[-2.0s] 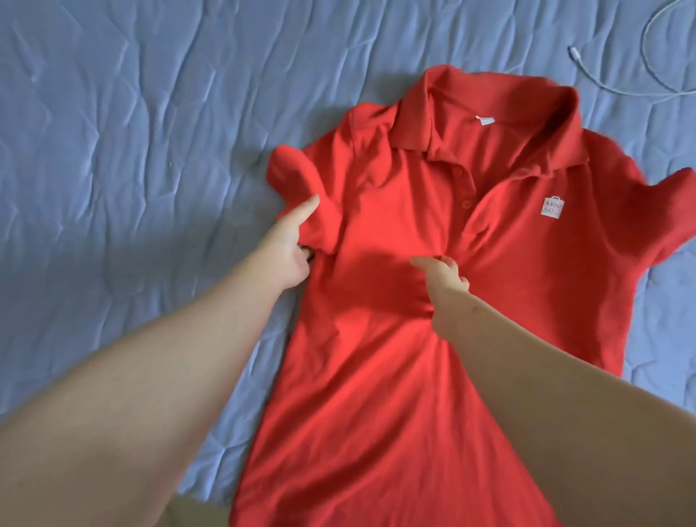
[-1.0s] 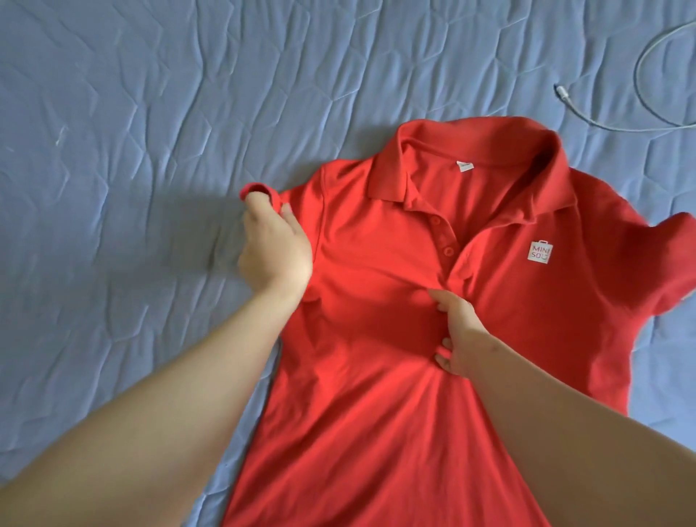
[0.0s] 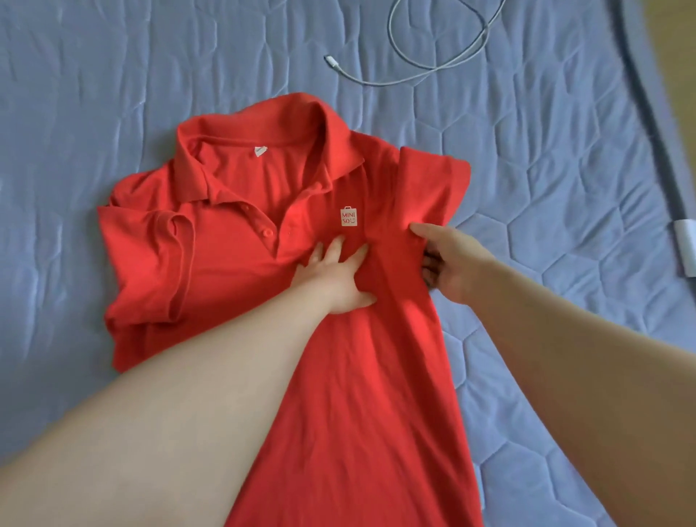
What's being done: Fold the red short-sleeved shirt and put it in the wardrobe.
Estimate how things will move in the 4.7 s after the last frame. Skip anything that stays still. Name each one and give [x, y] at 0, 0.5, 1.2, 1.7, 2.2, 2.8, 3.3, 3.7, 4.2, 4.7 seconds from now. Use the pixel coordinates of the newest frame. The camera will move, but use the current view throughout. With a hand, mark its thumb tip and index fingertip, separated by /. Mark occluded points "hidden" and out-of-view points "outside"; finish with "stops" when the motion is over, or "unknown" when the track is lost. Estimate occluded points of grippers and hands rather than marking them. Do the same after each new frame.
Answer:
red short-sleeved polo shirt: [326, 337] [323, 336] [322, 341] [332, 345] [308, 351] [308, 364] [320, 380] [210, 386] [180, 372] [190, 358]
left hand: [376, 296]/[366, 237] [373, 299]/[368, 236] [374, 278]/[362, 225] [401, 253]/[400, 201] [349, 206]/[329, 212] [385, 252]/[399, 218] [385, 221]/[380, 220] [175, 233]/[195, 187] [118, 256]/[110, 211] [150, 470]/[150, 446]
right hand: [405, 228]/[415, 236] [435, 216]/[435, 225] [463, 243]/[484, 260] [462, 235]/[472, 237] [354, 273]/[351, 242] [418, 365]/[424, 344] [411, 464]/[388, 397] [217, 514]/[205, 417] [111, 514]/[134, 431] outside

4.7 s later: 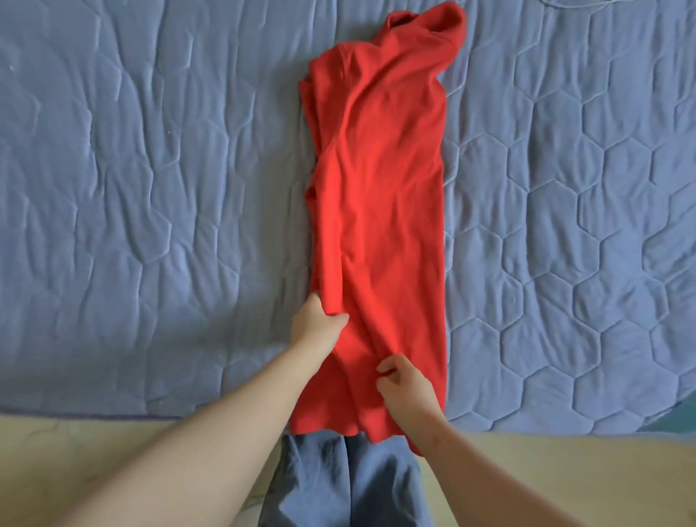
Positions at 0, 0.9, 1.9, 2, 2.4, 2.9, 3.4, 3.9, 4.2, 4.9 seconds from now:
red short-sleeved polo shirt: [381, 228] [376, 254] [374, 255] [373, 257] [376, 215] [382, 186] [383, 192] [386, 186] [382, 192] [384, 184]
left hand: [345, 312]/[334, 298] [321, 417]/[322, 412] [322, 244]/[283, 230] [328, 214]/[293, 191] [377, 45]/[392, 28] [420, 48]/[425, 40] [404, 66]/[433, 58] [407, 28]/outside outside [414, 49]/[417, 40]
right hand: [381, 381]/[374, 369] [415, 418]/[409, 422] [432, 301]/[441, 291] [431, 266]/[441, 258] [459, 131]/[474, 121] [475, 74]/[480, 64] [465, 52]/[468, 61] [461, 38]/[449, 30] [470, 13]/[475, 27] outside

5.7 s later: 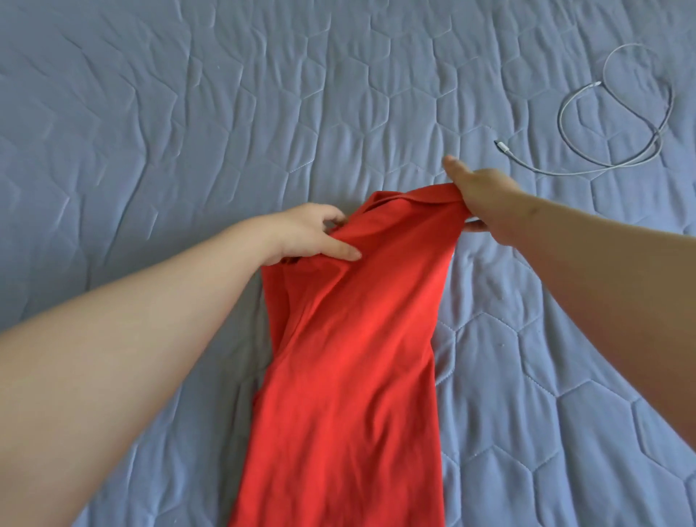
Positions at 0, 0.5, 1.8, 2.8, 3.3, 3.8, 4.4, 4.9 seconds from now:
red short-sleeved polo shirt: [353, 386] [353, 389] [351, 422] outside outside [374, 424] [374, 465] outside
left hand: [360, 257]/[358, 230] [329, 254]/[317, 241] outside outside outside [295, 472]/[259, 430] outside [327, 525]/[281, 478]
right hand: [437, 156]/[443, 193] [395, 216]/[373, 197] outside outside outside [458, 513]/[491, 474] outside outside/[428, 514]

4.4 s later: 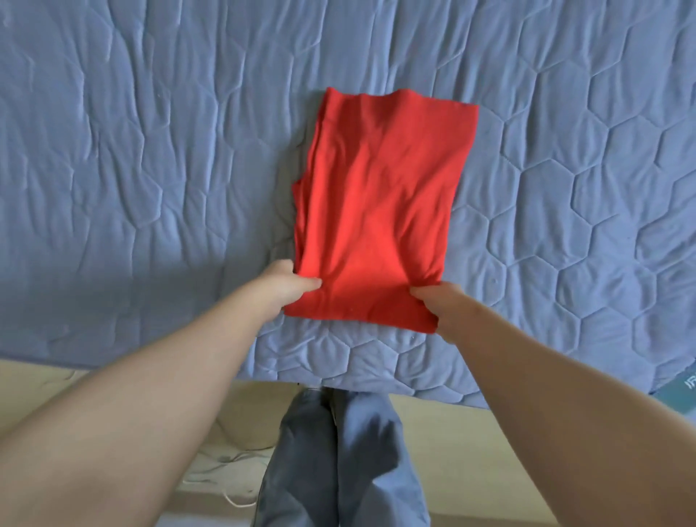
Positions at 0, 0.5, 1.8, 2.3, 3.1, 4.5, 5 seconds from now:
red short-sleeved polo shirt: [381, 212] [375, 253] [363, 285] [365, 261] [363, 262] [235, 280] hidden
left hand: [322, 279]/[308, 270] [351, 224]/[314, 220] [310, 285]/[308, 280] [305, 253]/[286, 221] [353, 274]/[354, 234] [166, 291]/[104, 226] unknown
right hand: [406, 292]/[412, 291] [401, 236]/[415, 242] [402, 305]/[410, 303] [418, 277]/[428, 251] [364, 270]/[379, 232] [250, 272]/[298, 180] unknown

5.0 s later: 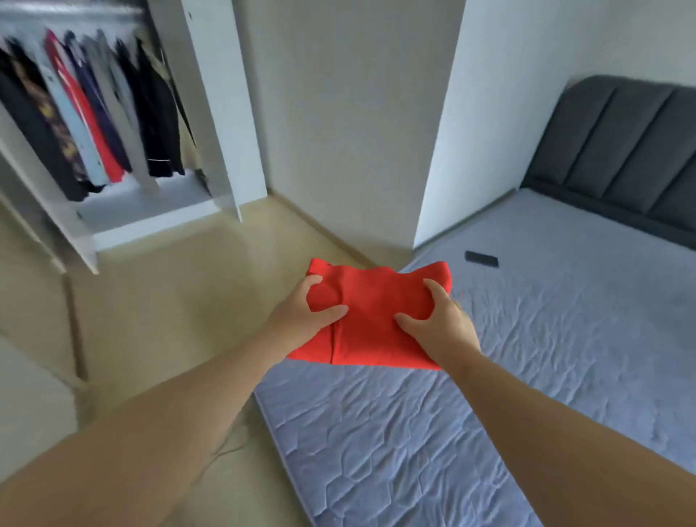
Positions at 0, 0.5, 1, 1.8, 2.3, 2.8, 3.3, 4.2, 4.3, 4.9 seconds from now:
red short-sleeved polo shirt: [373, 315] [112, 190] [53, 125] [48, 48] [23, 4] outside outside outside outside outside
left hand: [347, 306]/[324, 273] [73, 176]/[54, 159] [7, 104]/outside [3, 32]/[2, 23] outside outside outside outside stops
right hand: [395, 310]/[424, 273] [132, 177]/[172, 143] [79, 103]/[97, 86] [75, 30]/[73, 39] outside outside outside outside outside outside

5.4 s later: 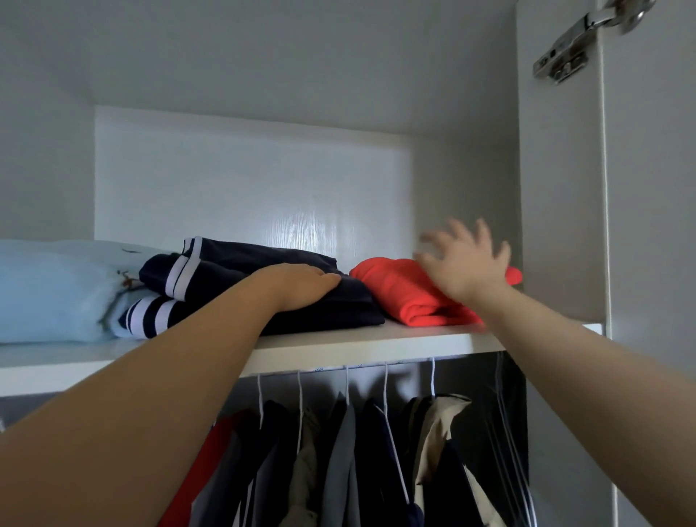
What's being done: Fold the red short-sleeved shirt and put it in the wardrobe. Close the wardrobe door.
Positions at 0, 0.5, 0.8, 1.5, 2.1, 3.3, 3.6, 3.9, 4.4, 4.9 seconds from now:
red short-sleeved polo shirt: [419, 291] [394, 286] [398, 285] [419, 289] stops
left hand: [338, 271]/[334, 276] [336, 274]/[334, 279] [331, 281]/[332, 272] [56, 307]/[123, 311] unknown
right hand: [417, 251]/[423, 225] [370, 278]/[371, 281] [376, 285]/[375, 279] [242, 308]/[218, 320] unknown

